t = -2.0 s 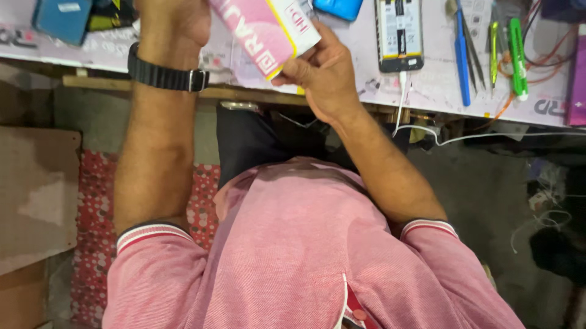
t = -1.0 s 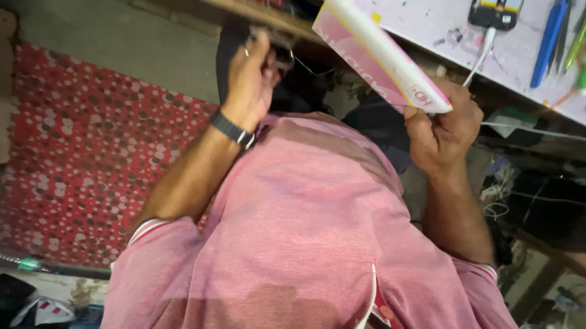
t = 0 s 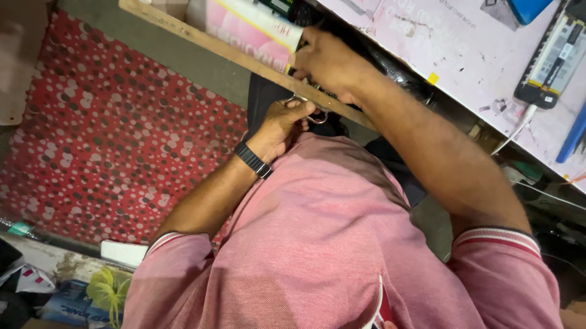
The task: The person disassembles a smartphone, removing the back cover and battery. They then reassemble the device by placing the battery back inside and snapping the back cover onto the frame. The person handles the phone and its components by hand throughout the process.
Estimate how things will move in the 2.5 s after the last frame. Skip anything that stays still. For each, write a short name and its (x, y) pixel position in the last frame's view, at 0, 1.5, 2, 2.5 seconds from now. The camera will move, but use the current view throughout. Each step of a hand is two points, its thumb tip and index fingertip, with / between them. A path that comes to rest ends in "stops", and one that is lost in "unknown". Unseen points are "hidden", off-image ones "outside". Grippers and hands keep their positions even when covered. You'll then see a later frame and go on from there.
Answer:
wooden drawer with metal handle: (293, 73) (400, 123) stops
left hand: (312, 104)/(310, 107) (388, 133)/(377, 109) (489, 50)/(466, 47) outside
right hand: (298, 56)/(294, 48) (504, 148)/(528, 120) (448, 143)/(490, 112) (459, 134)/(503, 96)

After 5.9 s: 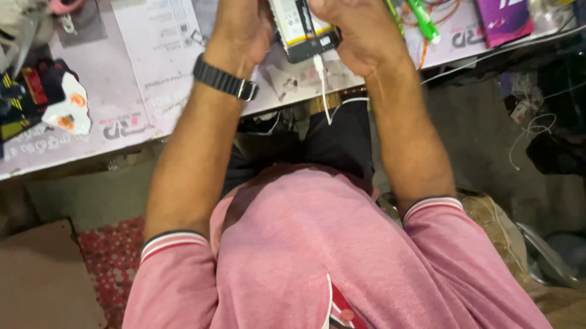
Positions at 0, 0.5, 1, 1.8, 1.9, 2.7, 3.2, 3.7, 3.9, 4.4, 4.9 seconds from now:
smartphone body with black screen: (302, 23) hidden hidden outside (278, 4) (174, 7) (137, 30) (182, 32) (218, 33) (247, 23) (249, 24)
teal-blue phone back cover: outside outside outside outside outside outside outside outside (254, 19) (236, 20) (234, 21)
white charging cable: (331, 114) (392, 96) (386, 93) (342, 98) (342, 103) (343, 118) (343, 118) (343, 118) hidden hidden hidden
right hand: (318, 1)/outside (302, 58)/(309, 46) (294, 57)/(308, 16) (327, 46)/(310, 12) (307, 66)/(307, 19) (448, 8)/outside (265, 30)/outside outside (292, 27)/outside (280, 35)/outside (279, 77)/(283, 6)

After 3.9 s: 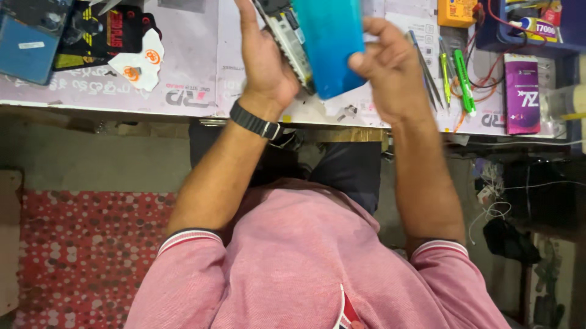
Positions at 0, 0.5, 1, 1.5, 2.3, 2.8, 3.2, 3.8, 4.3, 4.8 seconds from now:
smartphone body with black screen: (286, 44) (310, 42) (316, 45) (316, 43) (311, 44) (321, 48) (325, 80) (319, 92) (322, 95) (323, 97)
teal-blue phone back cover: (330, 44) (312, 37) (319, 36) (318, 35) (317, 42) (333, 43) (335, 82) (323, 92) (327, 94) (331, 94)
left hand: (231, 2)/(309, 1) (301, 26)/(325, 4) (324, 52)/(339, 11) (315, 55)/(331, 5) (263, 28)/(316, 8) (324, 49)/(327, 1) (296, 88)/(295, 72) (290, 103)/(288, 83) (293, 102)/(290, 86) (298, 105)/(293, 91)
right hand: (354, 60)/(354, 30) (336, 63)/(344, 33) (325, 98)/(357, 41) (325, 99)/(351, 47) (323, 94)/(341, 43) (353, 80)/(350, 67) (353, 89)/(360, 83) (342, 101)/(350, 83) (346, 101)/(353, 87) (343, 104)/(350, 89)

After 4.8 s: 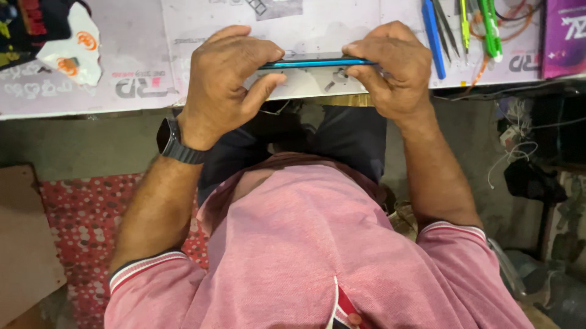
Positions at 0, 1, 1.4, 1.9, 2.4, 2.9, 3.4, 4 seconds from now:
smartphone body with black screen: (316, 61) (353, 55) (356, 55) (370, 49) (359, 66) (343, 62) (278, 56) (283, 63)
teal-blue phone back cover: (316, 64) (354, 58) (355, 58) (369, 52) (358, 69) (342, 66) (278, 58) (283, 65)
left hand: (284, 74)/(277, 55) (339, 59)/(324, 57) (342, 58)/(324, 60) (350, 51)/(346, 36) (355, 75)/(346, 48) (336, 64)/(330, 47) (267, 65)/(259, 52) (260, 75)/(250, 66)
right hand: (341, 68)/(350, 49) (346, 68)/(359, 44) (347, 70)/(361, 48) (364, 61)/(379, 30) (353, 78)/(368, 48) (353, 70)/(364, 34) (300, 65)/(303, 48) (306, 74)/(315, 54)

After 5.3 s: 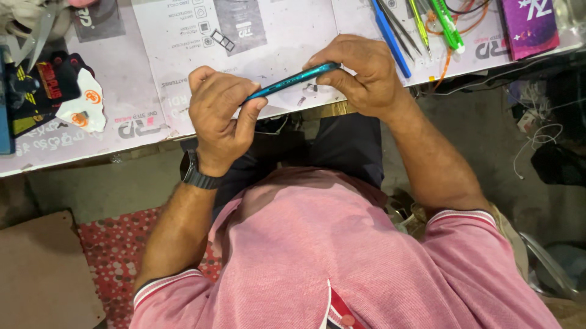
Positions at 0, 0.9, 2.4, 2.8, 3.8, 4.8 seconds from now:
smartphone body with black screen: (291, 80) (277, 68) (253, 80) (275, 76) (305, 85) (288, 62)
teal-blue phone back cover: (291, 82) (277, 70) (253, 81) (275, 77) (305, 87) (288, 62)
left hand: (267, 96)/(255, 88) (273, 77)/(262, 64) (252, 83)/(245, 79) (250, 93)/(238, 79) (287, 92)/(277, 84) (278, 71)/(267, 53)
right hand: (315, 80)/(314, 63) (285, 77)/(296, 58) (258, 86)/(266, 77) (307, 82)/(309, 63) (312, 91)/(322, 71) (295, 80)/(299, 48)

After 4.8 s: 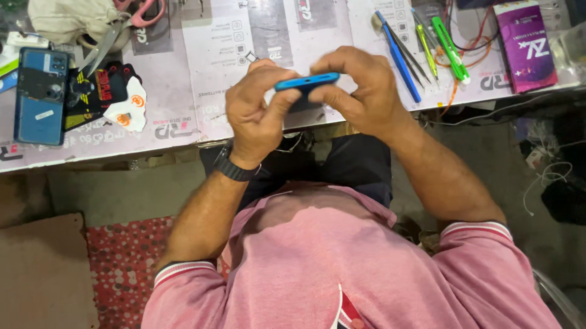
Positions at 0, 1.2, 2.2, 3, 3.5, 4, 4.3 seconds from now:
smartphone body with black screen: (307, 84) (308, 87) (282, 78) (250, 65) (215, 61) (237, 40) (232, 27)
teal-blue phone back cover: (307, 84) (308, 88) (306, 74) (277, 65) (207, 89) hidden hidden
left hand: (297, 91)/(289, 76) (289, 97)/(275, 92) (279, 84)/(284, 72) (232, 45)/(249, 36) (174, 18)/(222, 23) outside outside
right hand: (312, 100)/(317, 73) (332, 93)/(337, 79) (314, 80)/(323, 58) (294, 121)/(283, 76) (368, 52)/(367, 50) (273, 84)/(271, 60) (271, 45)/(264, 25)

